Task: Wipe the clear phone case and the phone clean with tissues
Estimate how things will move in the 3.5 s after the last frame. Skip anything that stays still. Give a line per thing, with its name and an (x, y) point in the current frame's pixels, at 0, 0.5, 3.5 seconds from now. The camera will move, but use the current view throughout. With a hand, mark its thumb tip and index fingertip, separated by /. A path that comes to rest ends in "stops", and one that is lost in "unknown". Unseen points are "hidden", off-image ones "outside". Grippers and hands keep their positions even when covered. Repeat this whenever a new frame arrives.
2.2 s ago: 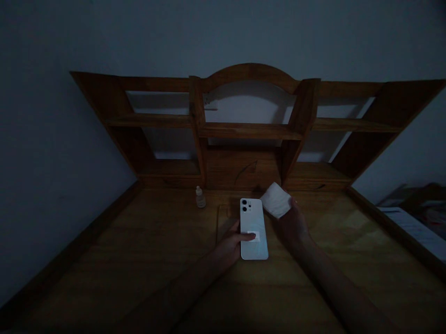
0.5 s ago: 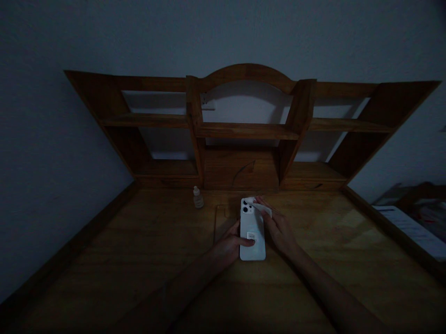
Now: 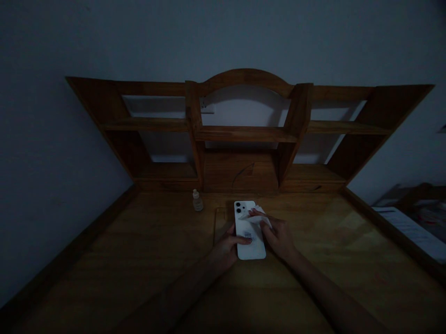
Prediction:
white tissue: (257, 219) (257, 229) (248, 251)
left hand: (253, 242)/(250, 218) (246, 225)/(250, 223) (240, 220)/(250, 222)
right hand: (259, 224)/(253, 215) (263, 227)/(253, 227) (253, 242)/(257, 258)

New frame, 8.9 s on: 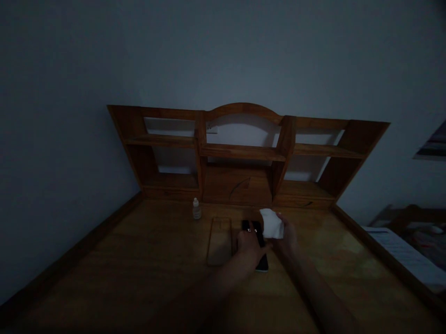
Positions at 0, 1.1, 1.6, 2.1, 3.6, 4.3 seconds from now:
white smartphone: (256, 246) (256, 246) (256, 246) (256, 246) (251, 241) (263, 220)
white tissue: (272, 224) (183, 236) (181, 241) (175, 239) stops
clear phone case: (220, 240) (220, 240) (220, 240) (220, 240) (224, 235) (236, 239)
left hand: (277, 241)/(260, 226) (182, 228)/(178, 229) (179, 229)/(174, 226) (214, 225)/(215, 218) (214, 216)/(214, 207) (226, 223)/(230, 221)
right hand: (276, 215)/(274, 213) (260, 217)/(249, 229) (260, 219)/(252, 228) (263, 221)/(257, 227) (247, 237)/(253, 226) (261, 219)/(260, 215)

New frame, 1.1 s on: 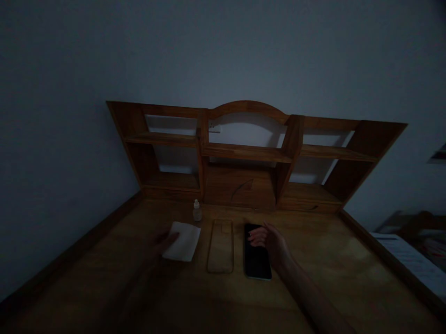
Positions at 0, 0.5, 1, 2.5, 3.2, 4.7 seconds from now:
white smartphone: (257, 251) (257, 251) (257, 251) (254, 246) (267, 224) (250, 243)
clear phone case: (221, 246) (221, 246) (221, 246) (226, 239) (238, 243) (244, 249)
left hand: (181, 231)/(178, 231) (178, 231)/(174, 227) (215, 229)/(216, 220) (215, 218)/(215, 208) (228, 226)/(232, 224) (225, 217)/(227, 219)
right hand: (264, 222)/(251, 233) (264, 224)/(255, 232) (267, 225)/(260, 232) (250, 242)/(256, 230) (264, 223)/(263, 218) (254, 241)/(251, 229)

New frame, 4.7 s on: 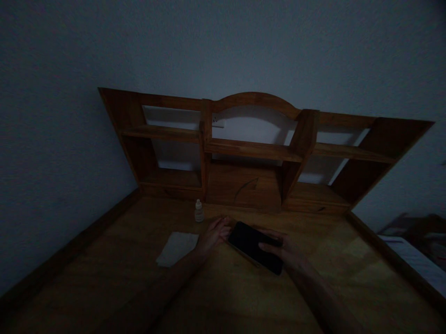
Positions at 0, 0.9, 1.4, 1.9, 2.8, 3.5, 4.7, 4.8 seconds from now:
white smartphone: (256, 248) (250, 252) (250, 252) (249, 252) (249, 252) (248, 259) (254, 246) (255, 246)
right hand: (261, 245)/(257, 232) (255, 251)/(252, 234) (255, 251)/(252, 234) (253, 250)/(252, 230) (251, 249)/(253, 227) (269, 231)/(264, 239) (259, 234)/(250, 239) (260, 234)/(252, 240)

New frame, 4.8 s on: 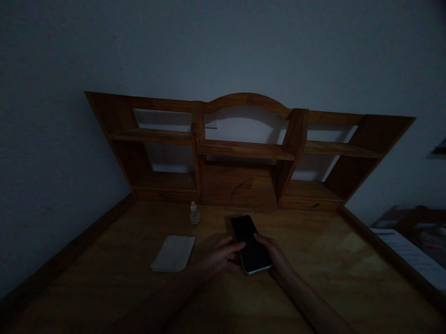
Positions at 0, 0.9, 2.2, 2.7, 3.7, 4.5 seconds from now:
white smartphone: (251, 245) (255, 241) (249, 236) (249, 236) (249, 238) (255, 237)
clear phone case: (251, 247) (255, 243) (249, 239) (249, 238) (249, 240) (255, 238)
left hand: (244, 243)/(245, 239) (253, 252)/(252, 247) (243, 239)/(247, 253) (245, 245)/(243, 248) (246, 245)/(246, 256) (254, 257)/(252, 243)
right hand: (255, 233)/(248, 240) (260, 231)/(252, 240) (256, 246)/(254, 247) (254, 247)/(253, 244) (255, 239)/(252, 251) (254, 242)/(252, 229)

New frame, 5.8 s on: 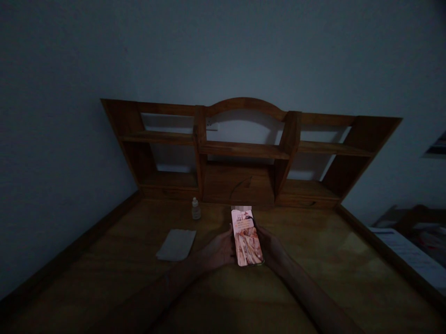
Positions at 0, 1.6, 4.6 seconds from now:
white smartphone: (246, 236) (201, 263) (176, 260)
clear phone case: (246, 237) (201, 265) hidden
left hand: (233, 225)/(248, 235) (207, 251)/(204, 245) unknown
right hand: (252, 226)/(241, 228) (262, 220)/(250, 231) unknown

